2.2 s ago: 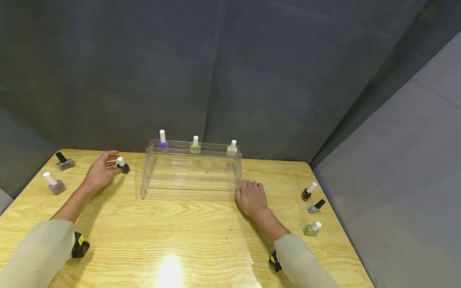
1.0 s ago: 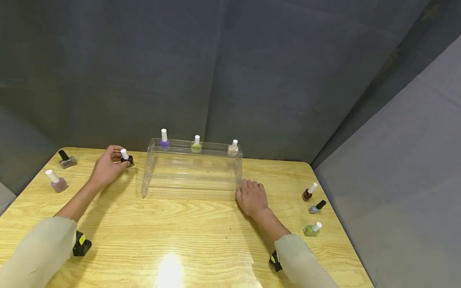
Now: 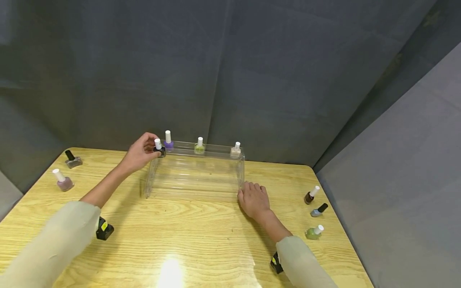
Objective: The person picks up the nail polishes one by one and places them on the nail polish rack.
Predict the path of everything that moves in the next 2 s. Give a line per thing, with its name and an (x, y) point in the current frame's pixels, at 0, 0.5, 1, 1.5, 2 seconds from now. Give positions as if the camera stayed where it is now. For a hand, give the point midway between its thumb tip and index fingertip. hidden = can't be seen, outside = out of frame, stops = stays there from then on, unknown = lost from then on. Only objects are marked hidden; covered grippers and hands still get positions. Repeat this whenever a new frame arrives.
black nail polish with white cap: (159, 148) (165, 153) (166, 157) stops
left hand: (167, 147) (174, 152) (175, 156) (175, 157) (150, 151)

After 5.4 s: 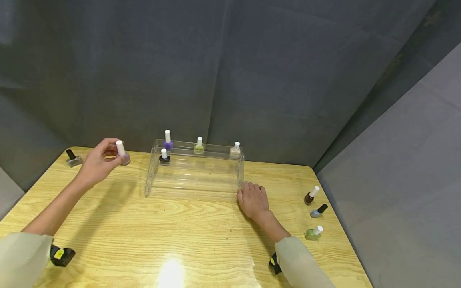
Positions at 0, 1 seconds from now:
mauve nail polish with white cap: (122, 154) (180, 150)
left hand: (133, 151) (190, 147)

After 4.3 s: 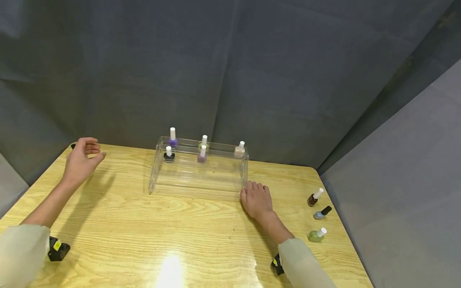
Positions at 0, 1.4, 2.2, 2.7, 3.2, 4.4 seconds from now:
gray glitter nail polish with black cap: hidden (80, 153) (80, 154) (85, 156) (95, 162) (134, 137)
left hand: (112, 147) (84, 153) (85, 152) (93, 156) (101, 161) (145, 139)

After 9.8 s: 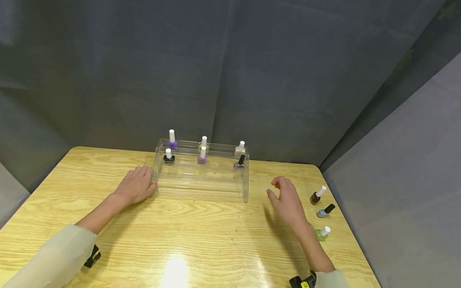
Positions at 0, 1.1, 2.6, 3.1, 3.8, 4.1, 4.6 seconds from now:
green nail polish with white cap: (322, 234) (322, 234) (317, 228) (303, 209) (270, 188) (252, 183) (215, 176)
right hand: (275, 187) (329, 216) (321, 222) (308, 203) (275, 183) (258, 178) (222, 171)

